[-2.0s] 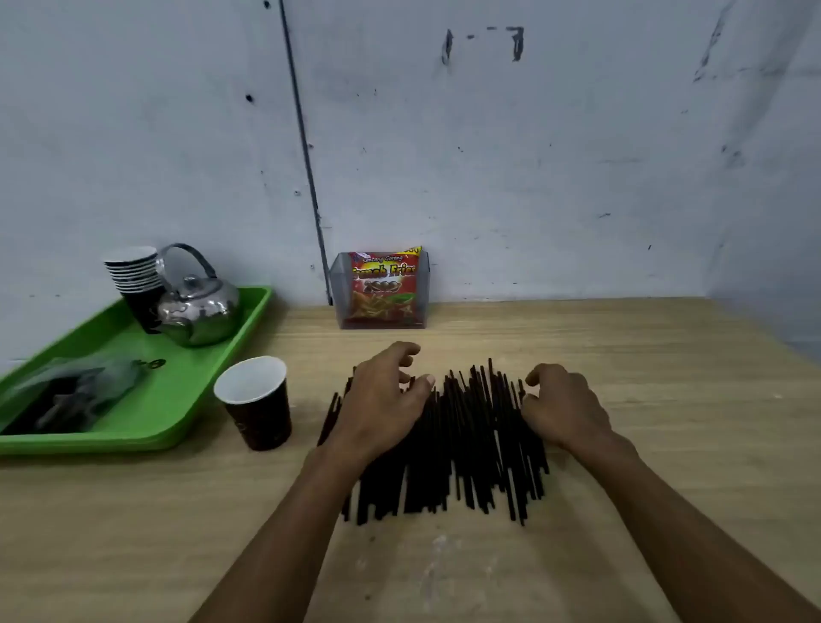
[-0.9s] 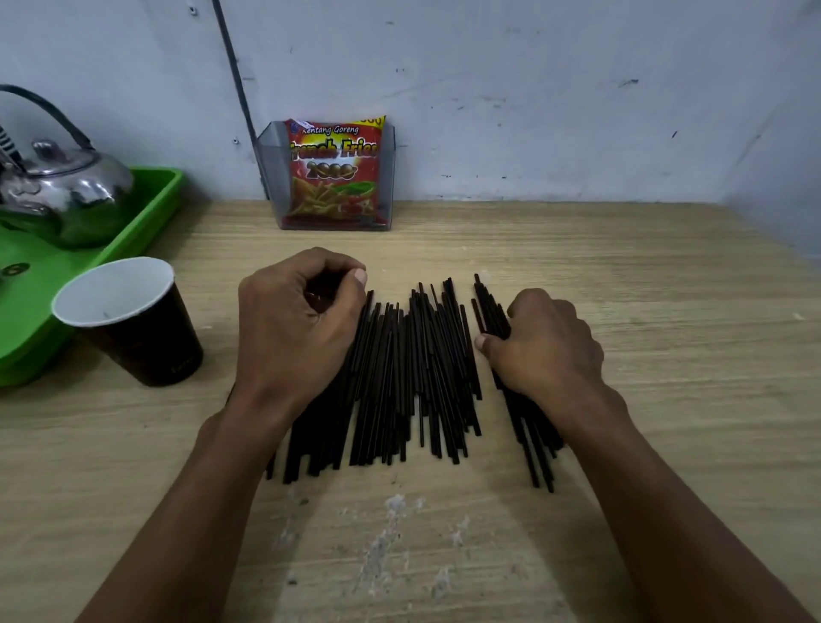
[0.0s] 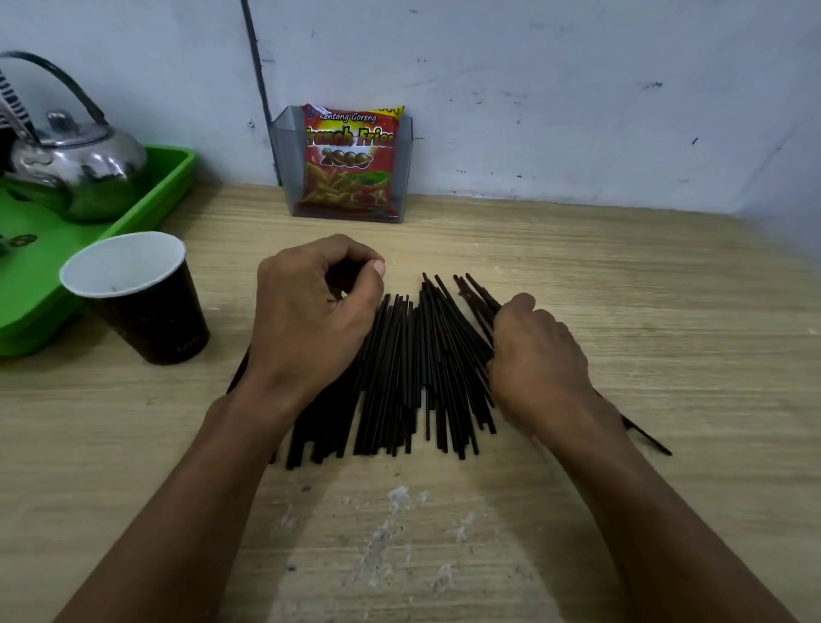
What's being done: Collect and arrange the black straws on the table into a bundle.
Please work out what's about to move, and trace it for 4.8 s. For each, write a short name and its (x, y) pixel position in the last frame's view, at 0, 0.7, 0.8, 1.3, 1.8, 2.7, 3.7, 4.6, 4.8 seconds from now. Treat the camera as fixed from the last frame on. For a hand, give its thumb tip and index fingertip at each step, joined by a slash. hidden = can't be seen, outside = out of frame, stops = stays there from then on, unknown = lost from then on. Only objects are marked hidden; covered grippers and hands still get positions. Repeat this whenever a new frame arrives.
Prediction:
bundle of black straws: (532, 353) (578, 291) (593, 280) (694, 224) (668, 215) (595, 287) (581, 306) (573, 305) (591, 292)
left hand: (376, 257)/(389, 254) (358, 244)/(372, 246) (363, 250)/(377, 253) (387, 265)/(399, 266) (418, 280)/(432, 278) (606, 195)/(593, 163) (734, 187)/(664, 173) (670, 232)/(611, 219) (615, 207)/(576, 200)
right hand: (505, 352)/(511, 323) (568, 254)/(556, 252) (585, 236)/(574, 239) (645, 159)/(668, 221) (602, 168)/(639, 216) (557, 253)/(557, 311) (547, 269)/(549, 312) (554, 263)/(542, 319) (578, 247)/(545, 305)

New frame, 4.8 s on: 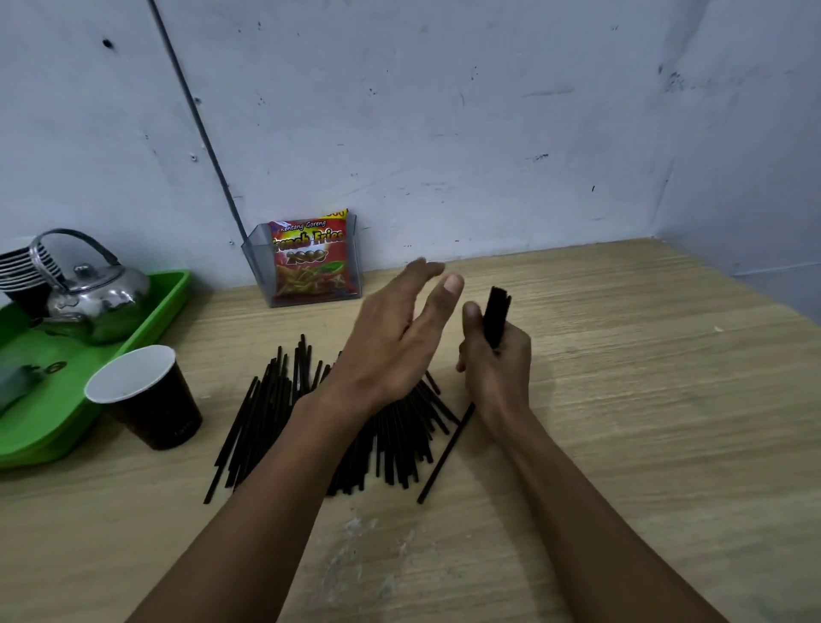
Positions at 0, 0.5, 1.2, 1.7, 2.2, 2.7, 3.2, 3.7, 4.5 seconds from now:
bundle of black straws: (493, 331) (547, 333) (454, 378) (473, 362) (468, 345) (430, 395) (428, 401) (459, 385) (487, 308)
left hand: (456, 277)/(453, 269) (467, 400)/(449, 399) (377, 363)/(372, 364) (388, 351)/(377, 361) (379, 354)/(371, 360) (340, 340)/(350, 353) (336, 343)/(349, 352) (317, 338)/(334, 341) (362, 319)/(378, 320)
right hand: (471, 300)/(464, 348) (521, 297)/(524, 329) (425, 408)/(457, 392) (450, 399)/(470, 384) (437, 350)/(469, 351) (400, 383)/(425, 366) (422, 390)/(419, 372) (428, 356)/(434, 363) (448, 297)/(464, 305)

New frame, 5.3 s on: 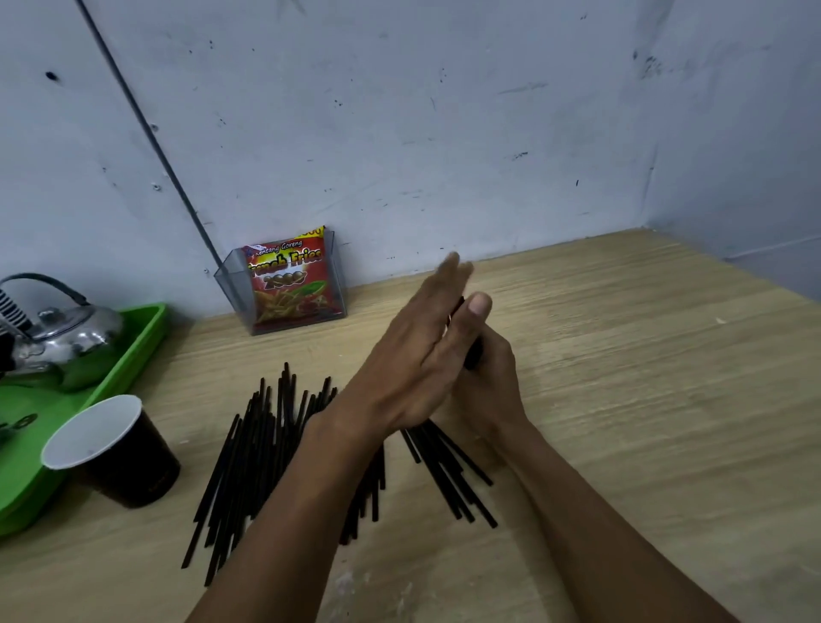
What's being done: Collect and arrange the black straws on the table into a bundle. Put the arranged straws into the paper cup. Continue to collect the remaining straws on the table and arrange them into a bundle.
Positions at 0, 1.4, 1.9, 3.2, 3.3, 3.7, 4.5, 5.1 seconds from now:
bundle of black straws: (472, 352) (422, 328) (161, 331) (123, 391) (115, 391) (116, 404) (111, 410) (111, 410)
single black straw: hidden hidden hidden (119, 459) (119, 459) (119, 459) (119, 459) (47, 498)
left hand: (481, 293)/(470, 253) outside (120, 487)/(48, 417) (140, 465)/(95, 419) (140, 466)/(94, 419) (140, 466)/(94, 418) (134, 468)/(62, 415) (58, 528)/(73, 467)
right hand: (434, 334)/(435, 343) (362, 325)/(391, 364) (51, 322)/(77, 329) (6, 410)/(48, 402) outside/(51, 388) outside/(77, 300) (34, 396)/(85, 337) (161, 362)/(188, 342)

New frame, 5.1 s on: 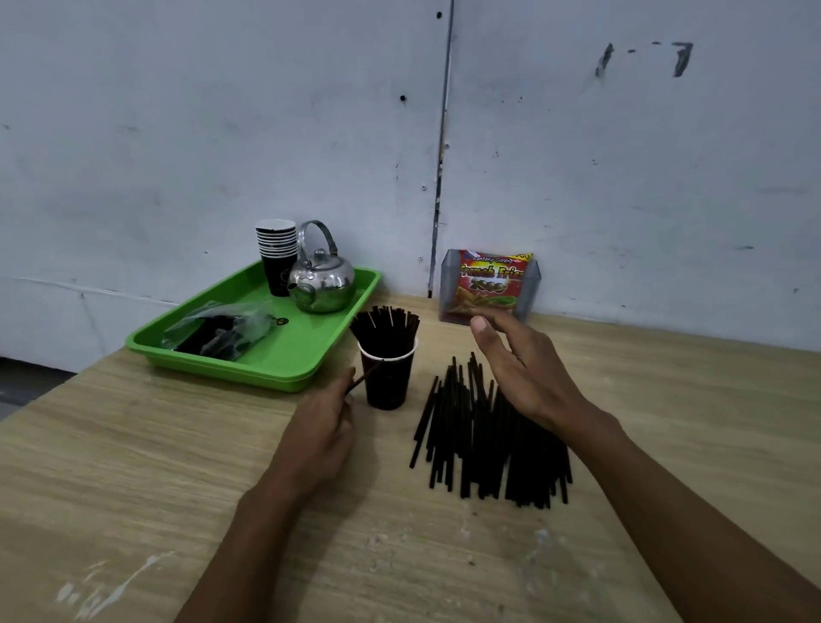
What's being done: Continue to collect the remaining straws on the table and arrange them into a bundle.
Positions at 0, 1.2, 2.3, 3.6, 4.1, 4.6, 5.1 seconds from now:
bundle of black straws: (536, 456) (586, 463) (578, 454) (609, 422) (625, 378) (646, 363) (642, 377)
left hand: (343, 400)/(353, 365) (553, 413)/(534, 441) (499, 368)/(490, 402) (493, 366)/(487, 401) (498, 368)/(504, 399) (503, 371)/(509, 404) (510, 376)/(517, 407)
right hand: (477, 318)/(466, 310) (572, 427)/(589, 446) (567, 445)/(580, 437) (595, 415)/(583, 409) (606, 370)/(606, 364) (621, 360)/(625, 355) (616, 374)/(629, 353)

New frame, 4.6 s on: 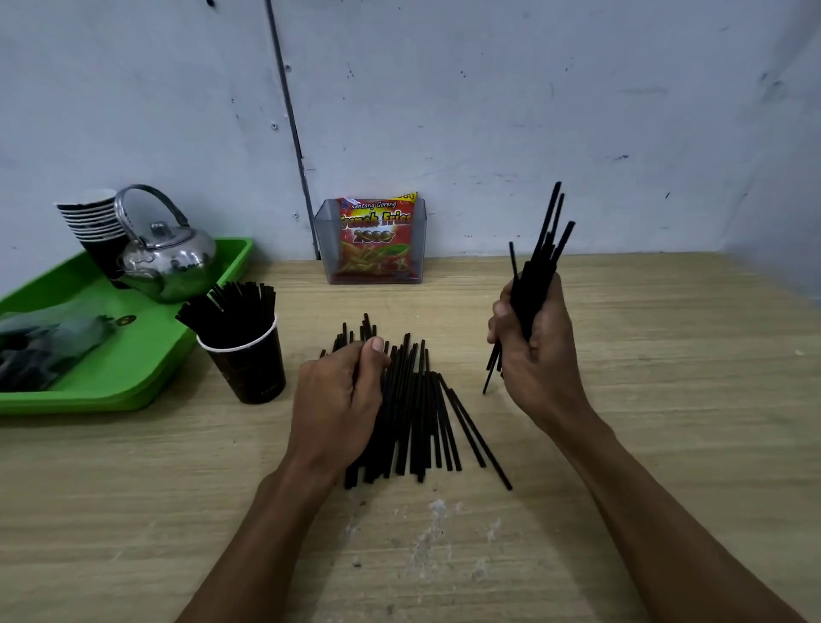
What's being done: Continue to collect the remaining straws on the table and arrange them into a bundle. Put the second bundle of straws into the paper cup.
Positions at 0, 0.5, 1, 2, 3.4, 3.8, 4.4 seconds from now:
bundle of black straws: (529, 295) (529, 310) (507, 320) (506, 338) (517, 334) (514, 323) (514, 331)
left hand: (372, 336)/(390, 370) (381, 341)/(397, 372) (529, 331)/(477, 263) (538, 252)/(549, 269) (545, 284)/(545, 247) (550, 319)/(541, 276) (415, 280)/(423, 261)
right hand: (500, 298)/(504, 291) (501, 313)/(510, 287) (489, 334)/(484, 335) (487, 327)/(484, 333) (483, 323)/(481, 360) (485, 321)/(471, 341) (485, 310)/(493, 359)

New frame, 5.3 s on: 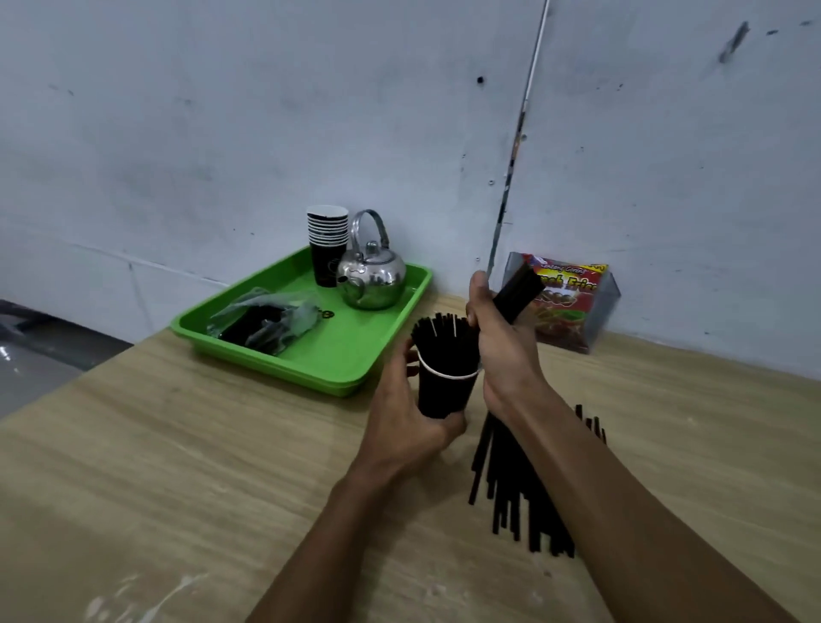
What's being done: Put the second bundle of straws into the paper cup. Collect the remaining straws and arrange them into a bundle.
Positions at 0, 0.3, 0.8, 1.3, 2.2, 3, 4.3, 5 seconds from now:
bundle of black straws: (507, 306) (474, 340) (458, 356) stops
bundle of black straws: (576, 505) (576, 505) (576, 505) (576, 505) (576, 505) (581, 491) (578, 457) (612, 434)
left hand: (464, 416)/(429, 335) (463, 409)/(435, 350) (463, 406)/(431, 355) (463, 403)/(430, 351) (466, 416)/(427, 349) (643, 455)/(589, 442) (609, 481)/(598, 443) (663, 416)/(677, 422)
right hand: (471, 277)/(477, 292) (437, 322)/(434, 340) (445, 301)/(431, 336) (469, 287)/(468, 276) (517, 319)/(510, 291) (674, 506)/(660, 472) (709, 490)/(705, 458) (770, 467)/(750, 463)

